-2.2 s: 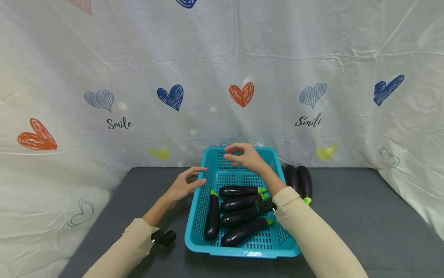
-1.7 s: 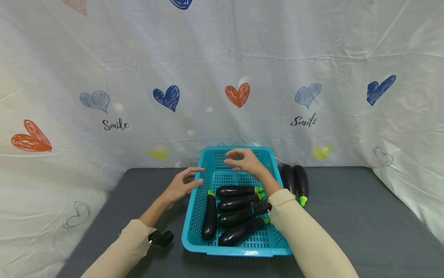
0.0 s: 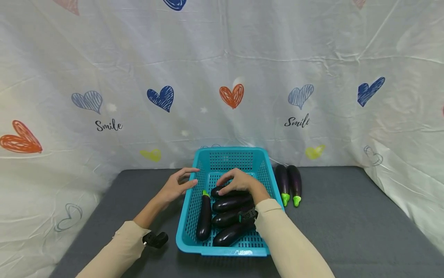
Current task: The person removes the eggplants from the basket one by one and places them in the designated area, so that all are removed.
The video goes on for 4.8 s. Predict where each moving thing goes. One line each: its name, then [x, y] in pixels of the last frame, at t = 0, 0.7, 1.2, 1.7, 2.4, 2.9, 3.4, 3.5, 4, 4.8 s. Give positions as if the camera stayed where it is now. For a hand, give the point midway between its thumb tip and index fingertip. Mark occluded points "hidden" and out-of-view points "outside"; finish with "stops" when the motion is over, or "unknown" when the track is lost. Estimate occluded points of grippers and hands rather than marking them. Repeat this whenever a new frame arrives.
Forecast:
purple eggplant with green stem: [233, 192] [231, 184] [223, 172] [225, 166] [229, 162] [239, 163] [245, 163] [247, 164] [258, 167] [273, 167]
right hand: [216, 190] [215, 178] [210, 159] [215, 150] [220, 143] [231, 140] [240, 142] [241, 144] [252, 151] [270, 151]

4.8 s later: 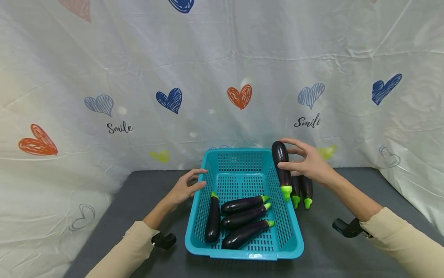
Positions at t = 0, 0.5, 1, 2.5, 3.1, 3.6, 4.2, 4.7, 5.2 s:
purple eggplant with green stem: [282, 168] [300, 169] [319, 173] [317, 185] [319, 188] [317, 188] stops
right hand: [279, 152] [298, 153] [317, 157] [316, 173] [317, 176] [316, 175] [317, 163] [302, 159] [285, 160]

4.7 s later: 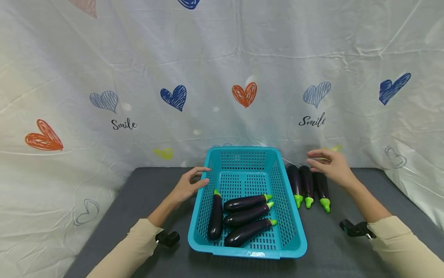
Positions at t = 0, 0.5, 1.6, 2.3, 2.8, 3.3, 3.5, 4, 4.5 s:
left hand: [207, 175] [207, 176] [203, 184] [207, 183] stops
right hand: [307, 159] [289, 159] [248, 144] [231, 153] [228, 161] [222, 173] [218, 180] [214, 189] [215, 194]

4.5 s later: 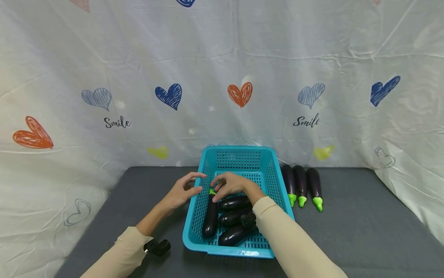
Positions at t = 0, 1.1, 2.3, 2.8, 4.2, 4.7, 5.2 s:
purple eggplant with green stem: [211, 215] [211, 218] [210, 213] [221, 185] [257, 156] [277, 152] [295, 155]
right hand: [210, 193] [211, 194] [209, 191] [220, 170] [264, 147] [287, 145] [304, 150]

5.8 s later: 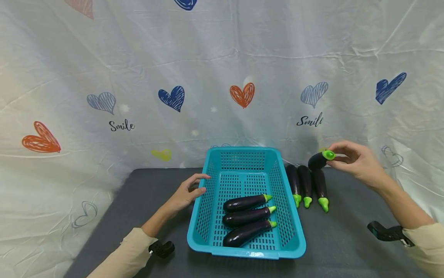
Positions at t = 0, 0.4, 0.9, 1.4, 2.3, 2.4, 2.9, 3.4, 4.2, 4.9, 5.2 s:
purple eggplant with green stem: [319, 160] [332, 166] [335, 175] [337, 178] [342, 192] [340, 192] [334, 190] stops
right hand: [328, 159] [340, 165] [343, 175] [342, 179] [343, 186] [344, 184] [345, 178] [324, 155] [283, 140] [251, 143] [240, 150]

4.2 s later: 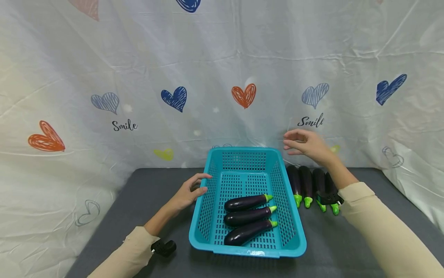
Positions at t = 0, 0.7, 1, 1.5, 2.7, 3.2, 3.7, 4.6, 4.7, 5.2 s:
purple eggplant with green stem: [247, 202] [247, 202] [247, 202] [247, 202] [247, 202] [247, 202] [247, 203] [247, 203] [246, 203] [241, 196]
right hand: [284, 140] [252, 143] [242, 150] [233, 163] [221, 189] [223, 194] [225, 198] [229, 204] [229, 204] [222, 194]

